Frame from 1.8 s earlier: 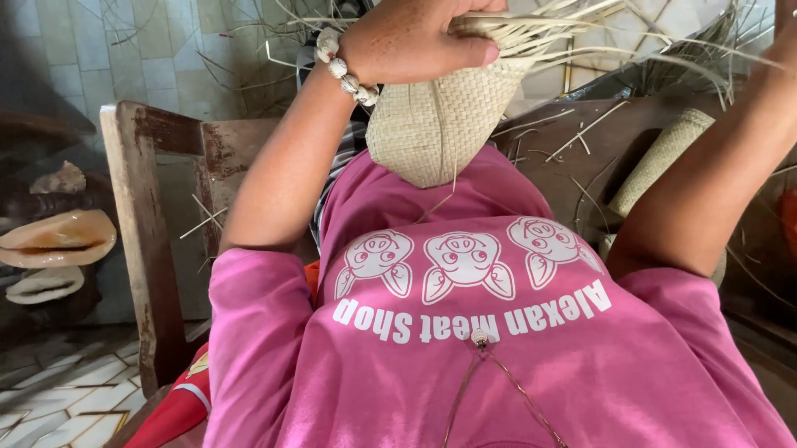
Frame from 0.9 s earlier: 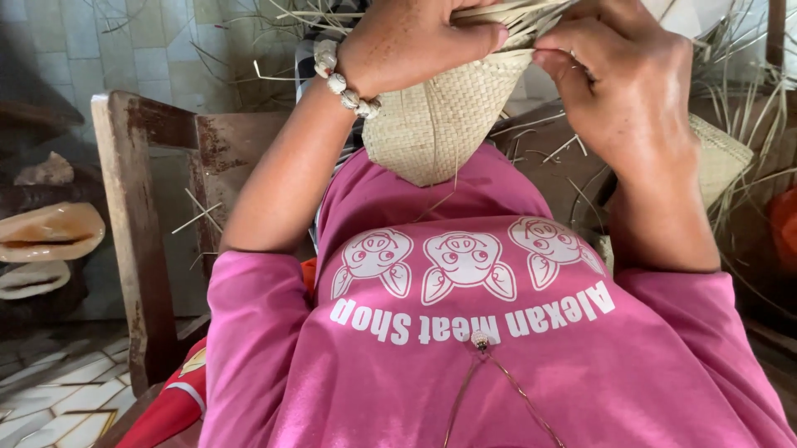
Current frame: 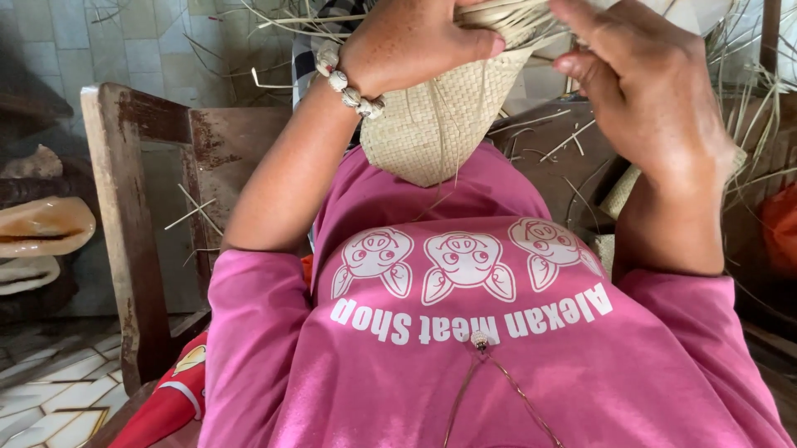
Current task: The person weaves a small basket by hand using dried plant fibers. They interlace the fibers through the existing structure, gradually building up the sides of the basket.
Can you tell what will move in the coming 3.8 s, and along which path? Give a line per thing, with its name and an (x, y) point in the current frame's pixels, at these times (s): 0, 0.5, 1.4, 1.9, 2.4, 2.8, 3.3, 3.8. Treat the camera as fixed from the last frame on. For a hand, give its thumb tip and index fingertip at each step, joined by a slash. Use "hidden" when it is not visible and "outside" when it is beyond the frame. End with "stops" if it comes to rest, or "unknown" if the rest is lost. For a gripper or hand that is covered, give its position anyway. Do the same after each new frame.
partly woven straw basket with loose fibers: (438, 109) (446, 110) (447, 106) (452, 107) (444, 100) (445, 103) (429, 98) (435, 85)
left hand: (493, 44)/(464, 42) (496, 46)/(462, 39) (495, 45)/(469, 42) (500, 63)/(490, 60) (449, 35)/(466, 25) (475, 79)/(478, 80) (484, 81)/(484, 78) (482, 83)/(479, 89)
right hand: (561, 58)/(562, 5) (554, 36)/(542, 34) (544, 25)/(532, 31) (532, 42)/(523, 60) (495, 71)/(503, 69) (509, 65)/(512, 62) (498, 80)/(502, 78) (500, 80)/(506, 81)

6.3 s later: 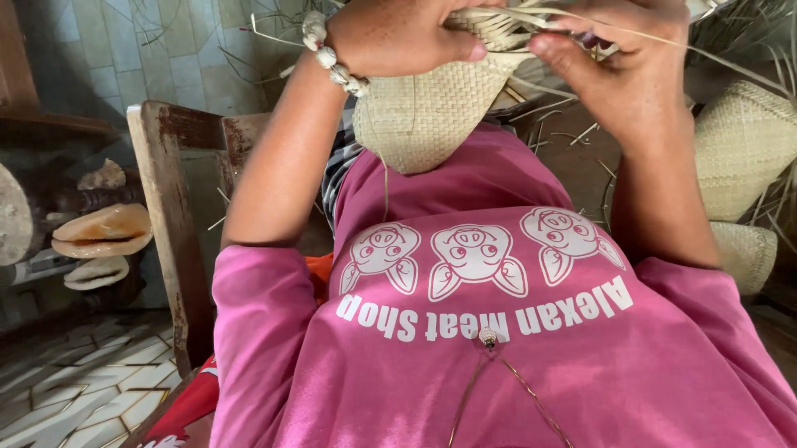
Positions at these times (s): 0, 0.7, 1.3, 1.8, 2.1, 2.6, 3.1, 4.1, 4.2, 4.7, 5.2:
partly woven straw basket with loose fibers: (432, 97) (424, 101) (424, 105) (415, 99) (418, 101) (416, 104) (415, 106) (439, 97) (448, 101) stops
left hand: (480, 53)/(496, 7) (468, 51)/(479, 18) (477, 49)/(455, 42) (471, 20)/(433, 22) (472, 29)/(430, 30) (468, 37)/(452, 31) (460, 53)/(452, 36) (497, 50)/(485, 38) (496, 59)/(503, 48) (488, 62)/(489, 74) (504, 66)/(502, 77)
right hand: (529, 34)/(546, 31) (540, 33)/(536, 45) (526, 9)/(540, 12) (587, 51)/(583, 17) (536, 33)/(520, 28) (508, 23)/(501, 31) (498, 9)/(513, 50) (519, 45)/(514, 42) (517, 46)/(515, 44) (510, 63)/(505, 58) (519, 58)/(515, 59)

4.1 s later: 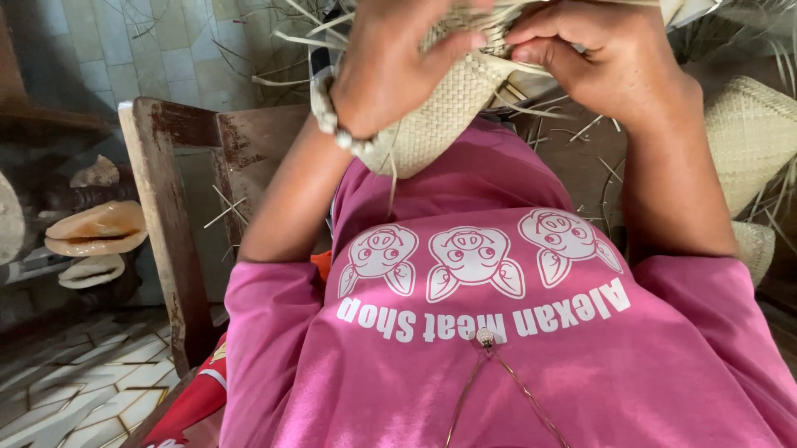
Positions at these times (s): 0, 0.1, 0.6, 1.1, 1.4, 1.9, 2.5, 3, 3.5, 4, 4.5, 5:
partly woven straw basket with loose fibers: (436, 97) (445, 101) (440, 104) (442, 102) (444, 59) (451, 34) (438, 45) (426, 57) (444, 41) (465, 26) (473, 23) (473, 27)
left hand: (495, 50)/(482, 38) (494, 59)/(500, 48) (485, 62)/(486, 75) (502, 67)/(499, 79) (522, 106)/(551, 90) (471, 83)/(473, 89) (487, 94)/(481, 101) (479, 82)/(473, 81) (475, 84)/(481, 94) (510, 62)/(506, 68) (506, 66)/(509, 68) (513, 74)/(509, 79)
right hand: (517, 43)/(512, 40) (515, 44)/(513, 43) (508, 61)/(503, 57) (517, 57)/(512, 58) (518, 36)/(511, 38) (547, 15)/(538, 14) (515, 50)/(525, 52) (501, 70)/(507, 68) (534, 71)/(539, 60) (541, 69)/(544, 55) (545, 70)/(551, 53) (547, 72)/(566, 62)

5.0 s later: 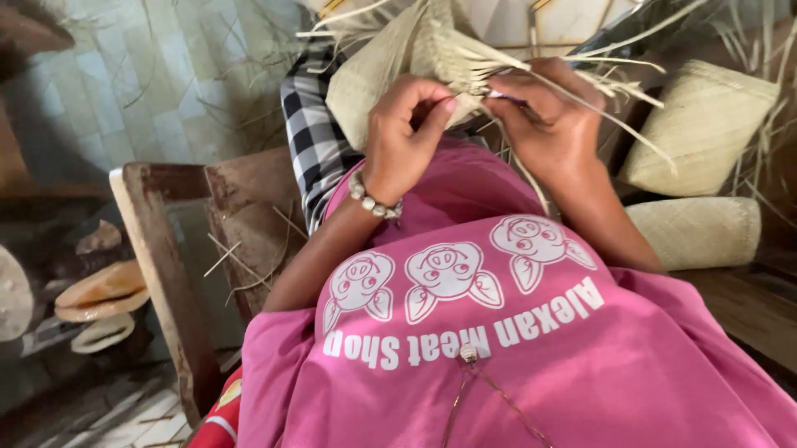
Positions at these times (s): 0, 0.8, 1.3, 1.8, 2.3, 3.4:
partly woven straw basket with loose fibers: (405, 65) (394, 90) (392, 90) stops
left hand: (449, 101)/(446, 106) (443, 105)/(437, 117) (442, 104)/(436, 115) (439, 112)/(443, 108) (437, 116)/(438, 126) (453, 129)/(430, 108)
right hand: (481, 94)/(494, 84) (468, 103)/(479, 98) (465, 110)/(477, 105) (468, 110)/(479, 104) (468, 118)/(475, 112) (461, 116)/(469, 109)

